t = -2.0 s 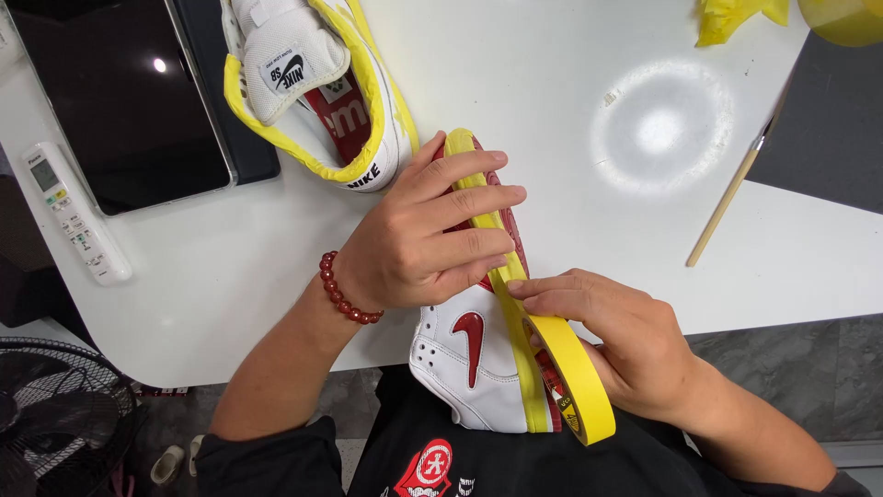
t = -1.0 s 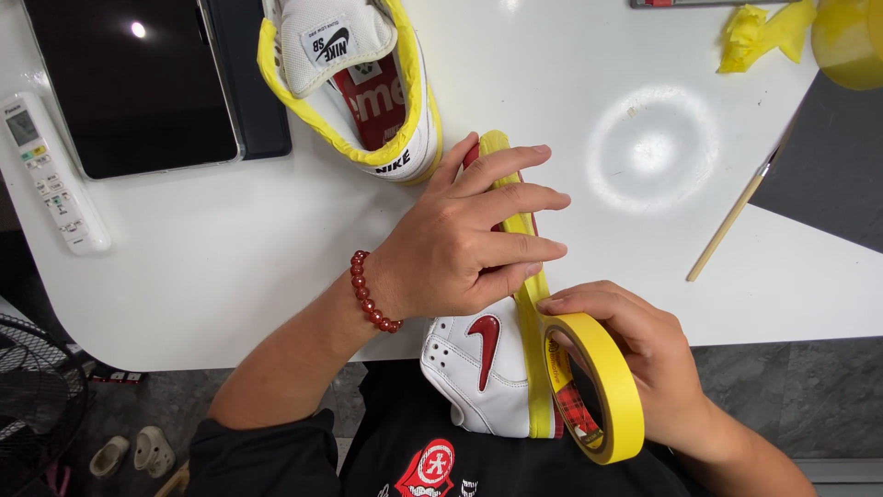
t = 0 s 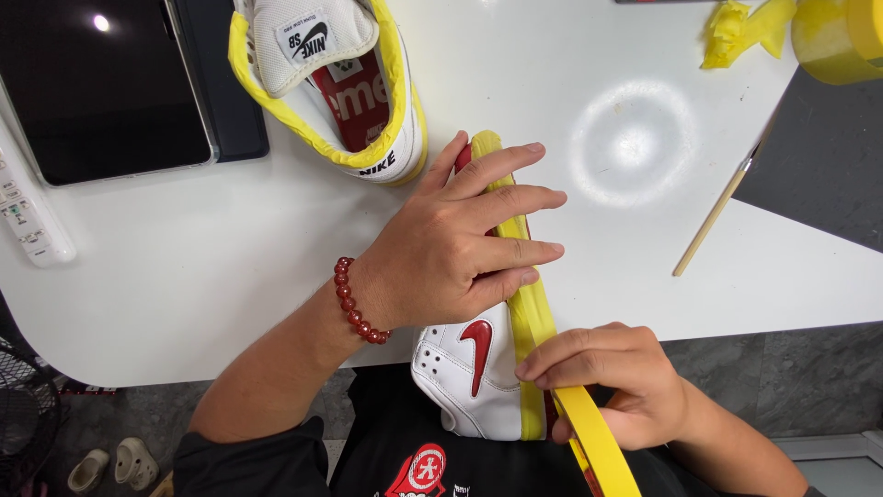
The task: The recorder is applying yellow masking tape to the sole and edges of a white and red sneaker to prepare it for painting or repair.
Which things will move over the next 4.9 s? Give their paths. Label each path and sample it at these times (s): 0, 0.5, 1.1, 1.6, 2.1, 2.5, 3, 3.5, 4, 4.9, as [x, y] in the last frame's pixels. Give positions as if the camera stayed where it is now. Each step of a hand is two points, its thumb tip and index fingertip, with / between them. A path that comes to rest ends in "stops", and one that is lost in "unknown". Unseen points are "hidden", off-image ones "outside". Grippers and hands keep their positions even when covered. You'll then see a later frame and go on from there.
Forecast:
narrow yellow masking tape roll: [596, 445] [594, 453] [611, 450] [598, 430] [597, 426] [601, 426] [606, 433] [582, 441] [579, 439] [601, 423]
left hand: [533, 283]/[549, 267] [532, 279]/[545, 265] [536, 273]/[548, 260] [540, 292]/[542, 260] [540, 296]/[534, 271] [518, 245]/[532, 234] [532, 293]/[530, 275] [538, 305]/[527, 293] [546, 308]/[526, 303] [532, 308]/[529, 287]
right hand: [553, 433]/[547, 389] [559, 423]/[549, 397] [567, 407]/[558, 391] [547, 380]/[535, 365] [549, 376]/[534, 363] [549, 380]/[539, 366] [553, 384]/[543, 371] [551, 386]/[542, 364] [550, 379]/[546, 355] [543, 370]/[549, 342]

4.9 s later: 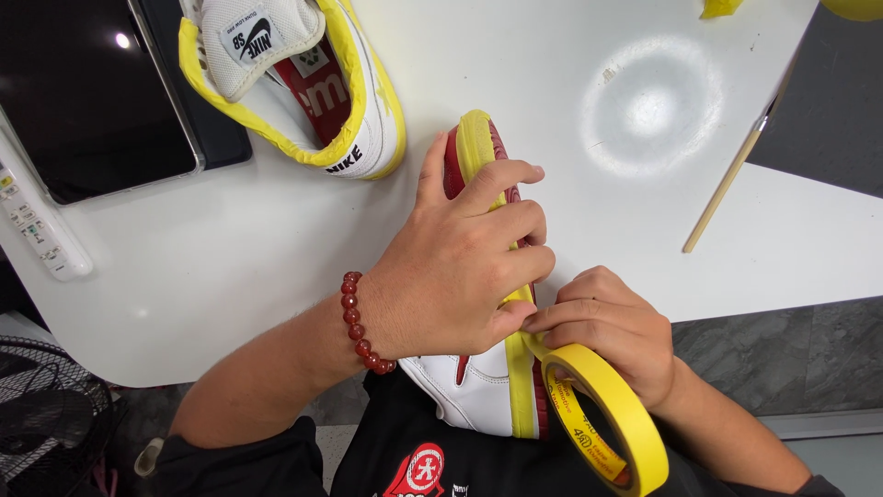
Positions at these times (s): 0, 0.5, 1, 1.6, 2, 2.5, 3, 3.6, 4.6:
white and red sneaker: [480, 290] [482, 289] [483, 290] [483, 293] [482, 287] [497, 263] [514, 265] [520, 266] [503, 273]
narrow yellow masking tape roll: [603, 420] [581, 438] [585, 445] [600, 454] [626, 452] [659, 401] [656, 420] [666, 397] [639, 429]
left hand: [525, 301]/[520, 280] [521, 296]/[523, 286] [525, 301]/[533, 289] [535, 330]/[531, 284] [534, 312]/[524, 279] [559, 259]/[536, 233] [552, 260]/[537, 245] [550, 261]/[536, 268] [546, 305]/[528, 262]
right hand: [541, 365]/[548, 335] [544, 381]/[556, 356] [548, 391]/[552, 372] [580, 397]/[557, 393] [568, 401]/[565, 386] [602, 378]/[591, 343] [602, 396]/[588, 360] [592, 381]/[586, 356] [595, 401]/[587, 380]

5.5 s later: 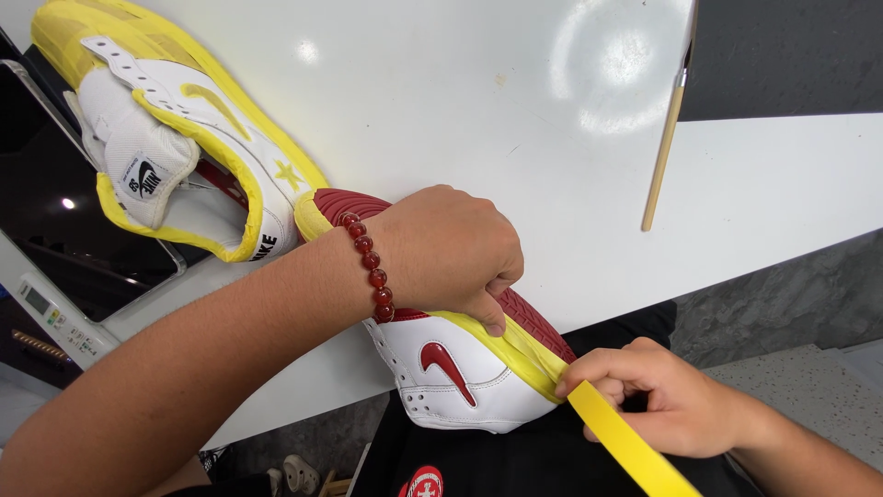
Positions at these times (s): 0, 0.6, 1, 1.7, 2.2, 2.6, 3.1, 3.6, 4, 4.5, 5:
white and red sneaker: [441, 318] [445, 315] [445, 315] [449, 323] [446, 325] [454, 325] [450, 330] [446, 329] [437, 328] [426, 343] [429, 486]
narrow yellow masking tape roll: [633, 449] [634, 454] [642, 443] [644, 433] [649, 430] [649, 429] [650, 439] [642, 416] [632, 406] [626, 422] [659, 431]
left hand: [490, 342]/[460, 298] [494, 331]/[457, 288] [501, 323]/[461, 291] [518, 339]/[480, 294] [490, 308]/[473, 298] [498, 317]/[502, 300] [531, 362]/[531, 313] [570, 375]/[514, 314] [553, 379]/[520, 316] [534, 424]/[561, 341] outside/[549, 386]
right hand: [589, 434]/[562, 398] [589, 398]/[569, 404] [596, 391]/[564, 387] [600, 385]/[565, 381] [605, 388]/[569, 377] [604, 389]/[566, 375] [612, 397]/[569, 379] [610, 378]/[574, 361] [600, 370]/[561, 336] [599, 389]/[578, 371] [630, 415]/[608, 401]

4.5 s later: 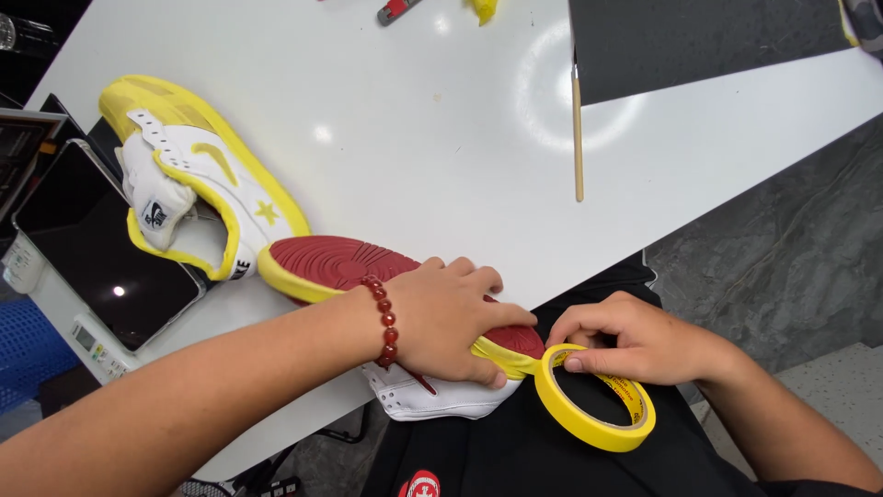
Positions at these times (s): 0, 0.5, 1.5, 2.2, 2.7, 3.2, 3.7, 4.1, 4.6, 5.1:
white and red sneaker: [407, 324] [397, 419] [404, 476] outside outside outside outside outside outside outside
narrow yellow masking tape roll: [595, 396] [604, 380] [523, 374] [549, 370] [561, 372] [515, 366] [473, 390] [462, 407] [446, 383] [424, 395]
left hand: [500, 389]/[528, 322] [458, 440]/[503, 343] outside/[429, 430] outside/[404, 493] outside/[405, 471] outside/[376, 434] outside/[362, 464] outside outside/[336, 478] outside/[237, 451]
right hand: [567, 366]/[550, 354] [575, 366]/[562, 362] [508, 336]/[462, 309] [547, 446]/[461, 427] [552, 436]/[447, 443] [489, 451]/[415, 426] [485, 488]/[390, 472] [474, 474]/[398, 464] [459, 445]/[372, 441] [432, 459]/[352, 452]

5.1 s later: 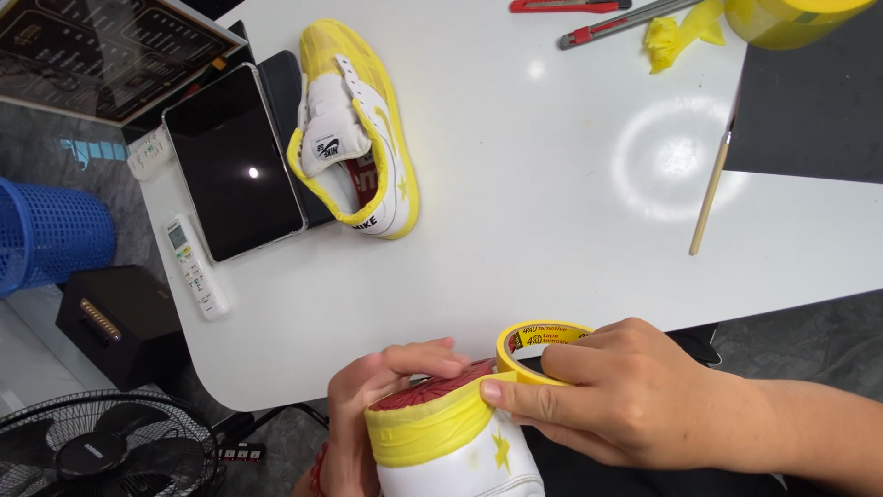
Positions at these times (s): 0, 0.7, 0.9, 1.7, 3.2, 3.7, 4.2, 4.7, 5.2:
white and red sneaker: [450, 445] [466, 420] [470, 380] [476, 321] [495, 334] [489, 330] [485, 331] [500, 327] [520, 332]
narrow yellow masking tape roll: [552, 359] [590, 365] [600, 330] [611, 329] [617, 354] [612, 347] [608, 339] [635, 362] [640, 348]
left hand: [405, 495]/[382, 347] outside/[402, 300] [363, 432]/[417, 252] [469, 284]/[490, 260] [501, 298]/[496, 276] [500, 303]/[510, 287] [505, 298]/[501, 288] [503, 286]/[501, 280] [503, 287]/[509, 279]
right hand: [534, 423]/[481, 384] [587, 435]/[501, 350] [589, 399]/[515, 310] [582, 388]/[527, 317] [581, 386]/[523, 348] [571, 397]/[518, 337] [568, 372]/[519, 333] [601, 394]/[548, 328] [589, 376]/[556, 319]

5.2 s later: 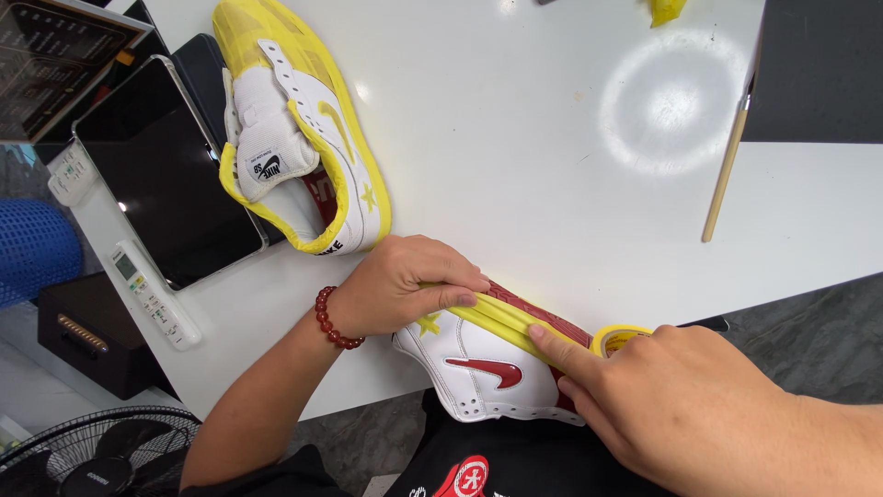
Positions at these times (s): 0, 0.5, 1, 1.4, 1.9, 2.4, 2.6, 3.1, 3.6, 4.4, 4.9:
white and red sneaker: [497, 351] [508, 348] [510, 347] [510, 343] [520, 351] [526, 348] [528, 350] [534, 354] [532, 357] [556, 370] [565, 369]
narrow yellow masking tape roll: [632, 356] [657, 382] hidden hidden hidden [692, 438] [713, 450] hidden hidden hidden [715, 425]
left hand: [473, 301]/[479, 290] [475, 300]/[486, 289] [478, 302]/[484, 295] [482, 296]/[489, 291] [503, 327]/[480, 303] [523, 311]/[526, 311] [519, 313]/[523, 308] [531, 332]/[520, 315] [525, 333]/[534, 319] [560, 346]/[535, 334] [580, 359]/[527, 335]
right hand: [576, 395]/[537, 325] [619, 407]/[581, 359] [622, 403]/[588, 369] [624, 399]/[596, 367] [619, 409]/[588, 383] [642, 399]/[587, 368] [639, 397]/[584, 374] [646, 411]/[594, 386] [643, 425]/[601, 378] [672, 456]/[616, 388] [691, 469]/[635, 404]

